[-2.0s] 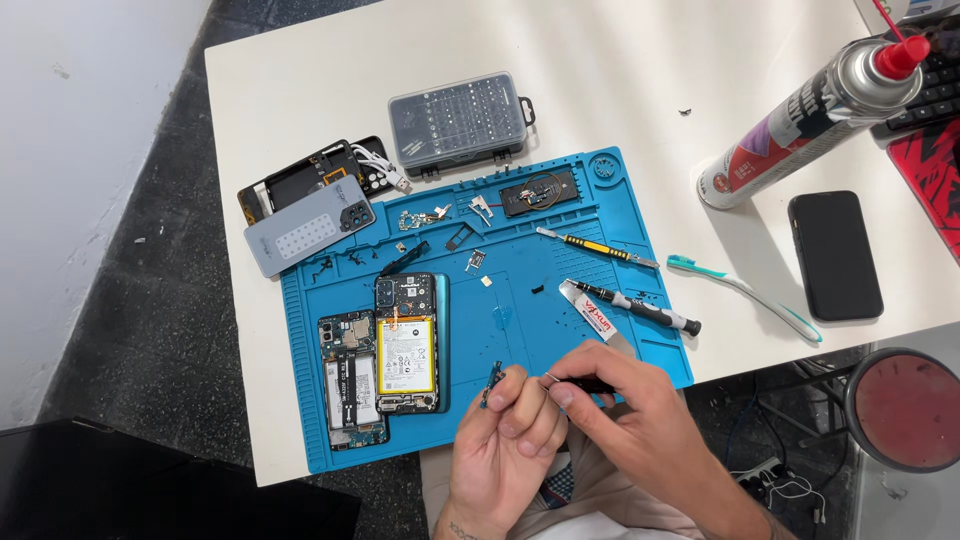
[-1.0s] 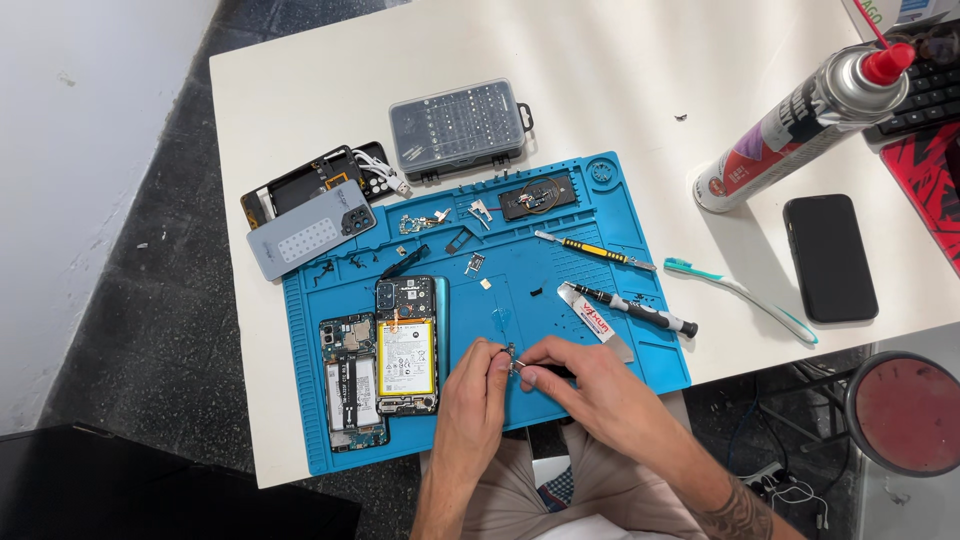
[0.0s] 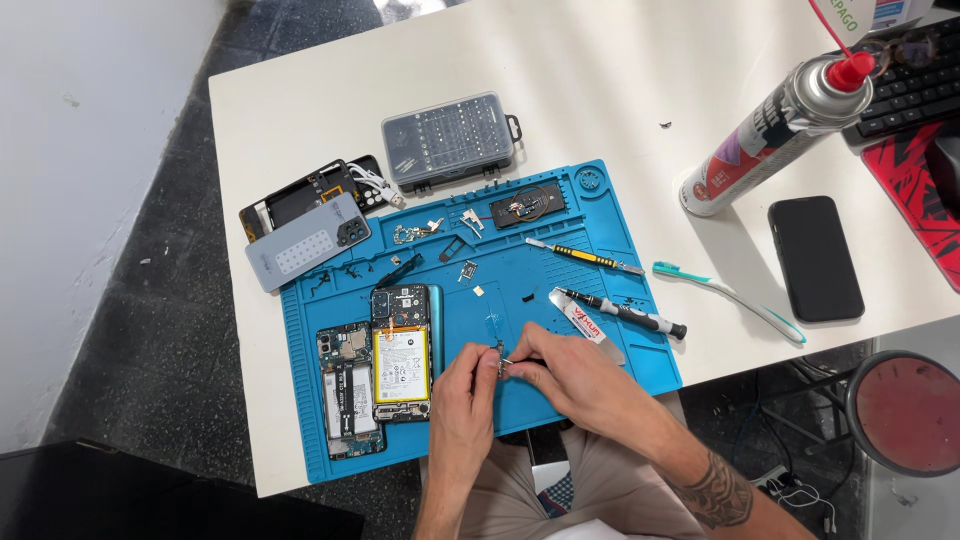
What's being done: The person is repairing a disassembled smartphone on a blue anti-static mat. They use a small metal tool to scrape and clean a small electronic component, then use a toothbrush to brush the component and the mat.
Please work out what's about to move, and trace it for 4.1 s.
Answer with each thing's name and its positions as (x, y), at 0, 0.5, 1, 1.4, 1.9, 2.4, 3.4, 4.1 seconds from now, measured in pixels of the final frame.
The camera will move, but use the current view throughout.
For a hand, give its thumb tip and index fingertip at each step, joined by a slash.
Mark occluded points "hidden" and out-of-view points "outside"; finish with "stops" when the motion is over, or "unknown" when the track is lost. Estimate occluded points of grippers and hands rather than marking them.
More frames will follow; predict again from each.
right hand: (511, 367)/(523, 369) (510, 366)/(512, 362) (504, 363)/(511, 365) (503, 365)/(507, 365) (505, 368)/(516, 367) (499, 366)/(503, 366) (505, 364)/(517, 367) (498, 357)/(506, 362)

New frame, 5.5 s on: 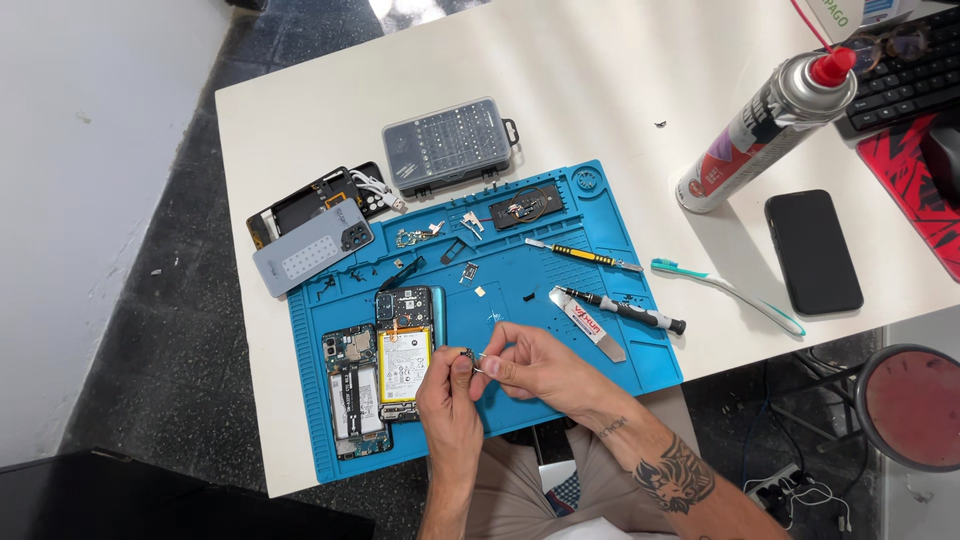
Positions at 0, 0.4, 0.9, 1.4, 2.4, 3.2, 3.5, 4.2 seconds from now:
small circuit board: (466, 357) (463, 352) (462, 353) (491, 353) (492, 358) (496, 355) (496, 352) (519, 369)
black metal tweezers: (499, 374) (492, 372) (518, 359) (529, 355) (538, 354) (535, 360) (538, 356) (555, 356)
left hand: (462, 359)/(475, 377) (458, 354)/(472, 376) (456, 357)/(471, 369) (487, 364)/(494, 374) (483, 357)/(492, 353) (485, 358)/(494, 356) (485, 355)/(491, 352) (542, 387)/(502, 364)
right hand: (484, 362)/(492, 365) (481, 358)/(488, 364) (493, 352)/(488, 352) (504, 355)/(504, 364) (516, 351)/(508, 346) (507, 363)/(503, 366) (511, 352)/(506, 352) (532, 364)/(535, 362)

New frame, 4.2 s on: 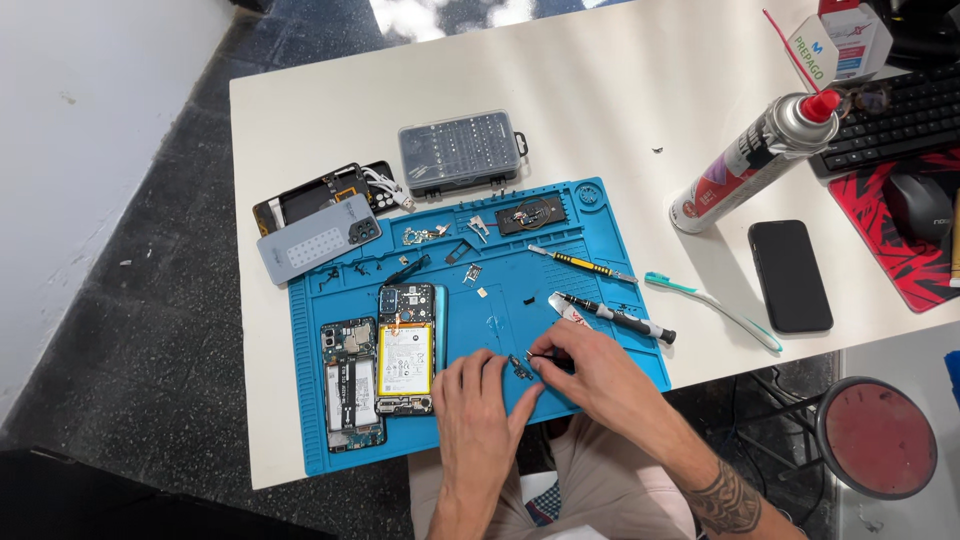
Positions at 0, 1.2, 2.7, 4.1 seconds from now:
left hand: (541, 387)/(503, 362) (519, 371)/(506, 358) stops

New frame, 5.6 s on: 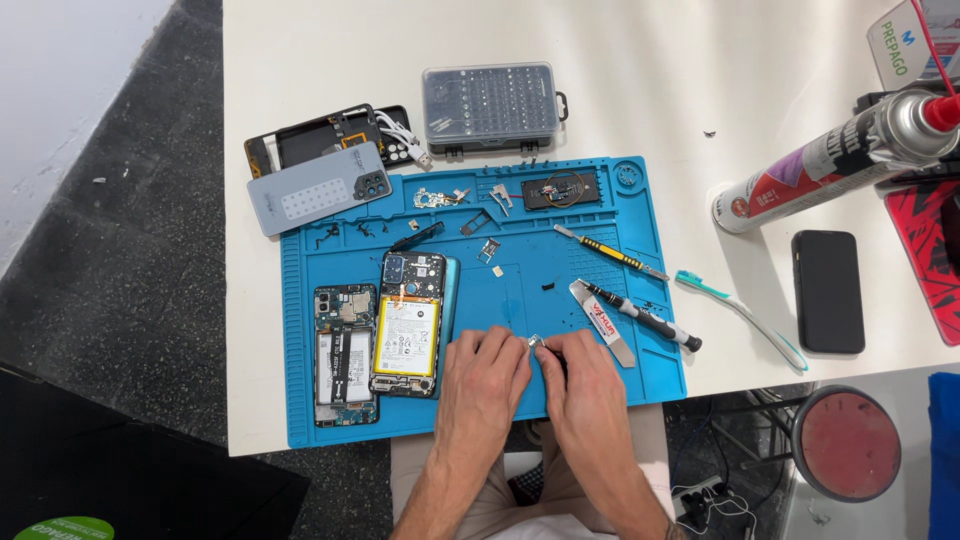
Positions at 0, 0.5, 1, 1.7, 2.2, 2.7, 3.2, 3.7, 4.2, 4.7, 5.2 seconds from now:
left hand: (527, 352)/(521, 359) (528, 353)/(524, 357) (528, 353)/(523, 355) (529, 355)/(526, 348) (517, 347)/(522, 325) (525, 364)/(524, 340) stops

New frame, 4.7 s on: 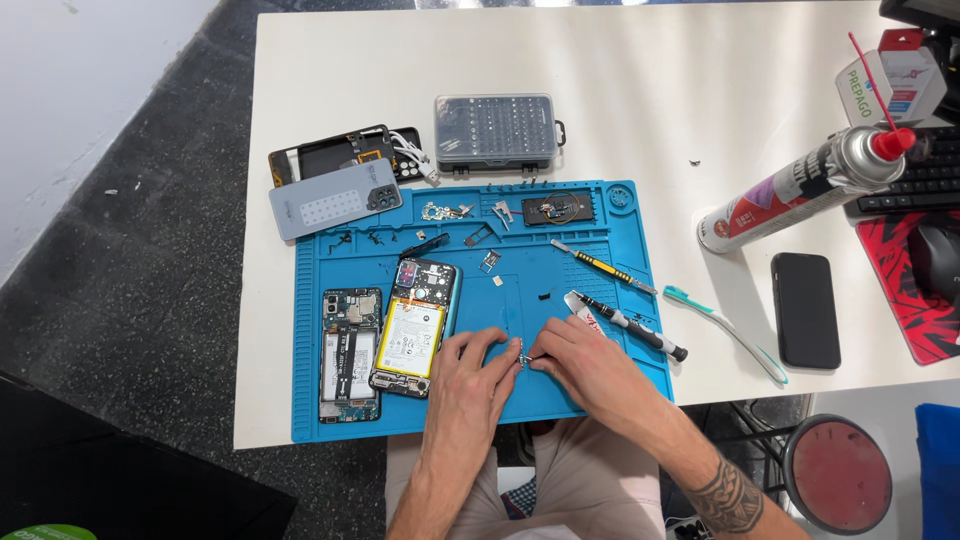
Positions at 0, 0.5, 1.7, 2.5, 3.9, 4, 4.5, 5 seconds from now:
small circuit board: (522, 360) (523, 359) (524, 361) (523, 359) (521, 352) (521, 352) (533, 387) (513, 356)
black metal tweezers: (549, 361) (549, 361) (549, 363) (548, 362) (564, 357) (563, 368) (578, 388) (560, 367)
left hand: (516, 366)/(521, 344) (516, 364)/(521, 343) (516, 367)/(520, 342) (517, 366)/(521, 341) (516, 359)/(516, 355) (517, 364)/(518, 355) (543, 392)/(534, 386) (512, 362)/(513, 356)
right hand: (529, 362)/(540, 364) (528, 360)/(539, 362) (531, 365)/(540, 367) (528, 360)/(540, 362) (544, 360)/(542, 347) (534, 372)/(531, 355) (551, 386)/(546, 386) (543, 369)/(535, 364)

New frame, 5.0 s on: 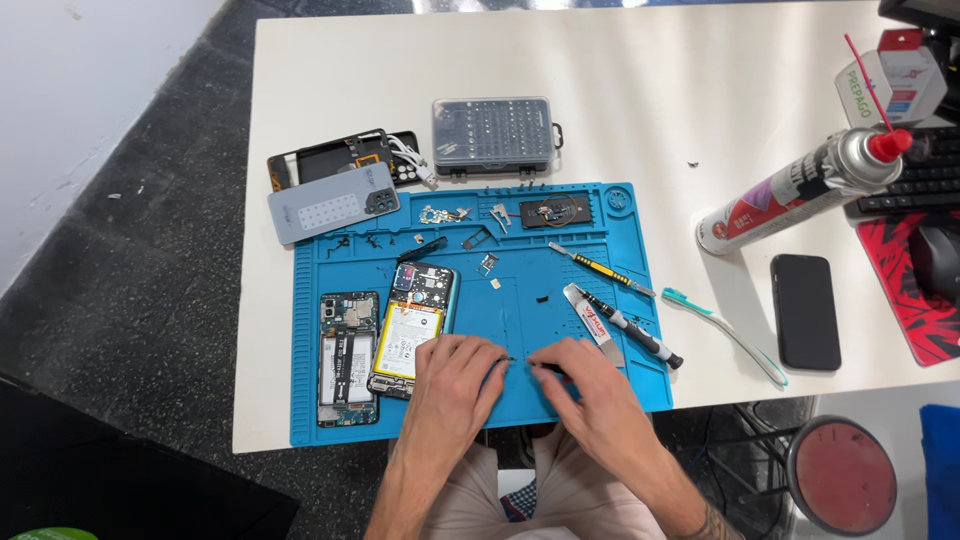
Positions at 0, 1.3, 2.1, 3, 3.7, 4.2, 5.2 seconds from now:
small circuit board: (507, 360) (508, 368) (505, 366) (502, 370) (495, 374) (485, 375) (495, 350)
black metal tweezers: (554, 370) (550, 363) (550, 366) (540, 366) (526, 317) (504, 298) (504, 298)
teal and white toothbrush: (727, 328) (727, 328) (727, 328) (727, 328) (727, 328) (722, 326) (575, 368)
left hand: (506, 366)/(507, 360) (502, 374)/(505, 367) (496, 371)/(499, 366) (503, 377)/(501, 373) (496, 377)/(496, 379) (482, 381)/(481, 376) (494, 360)/(499, 359)
right hand: (537, 373)/(529, 368) (517, 367)/(519, 373) (516, 365)/(517, 375) (516, 375)/(514, 370) (506, 324)/(509, 289) (690, 316)/(696, 293) (525, 370)/(526, 374)

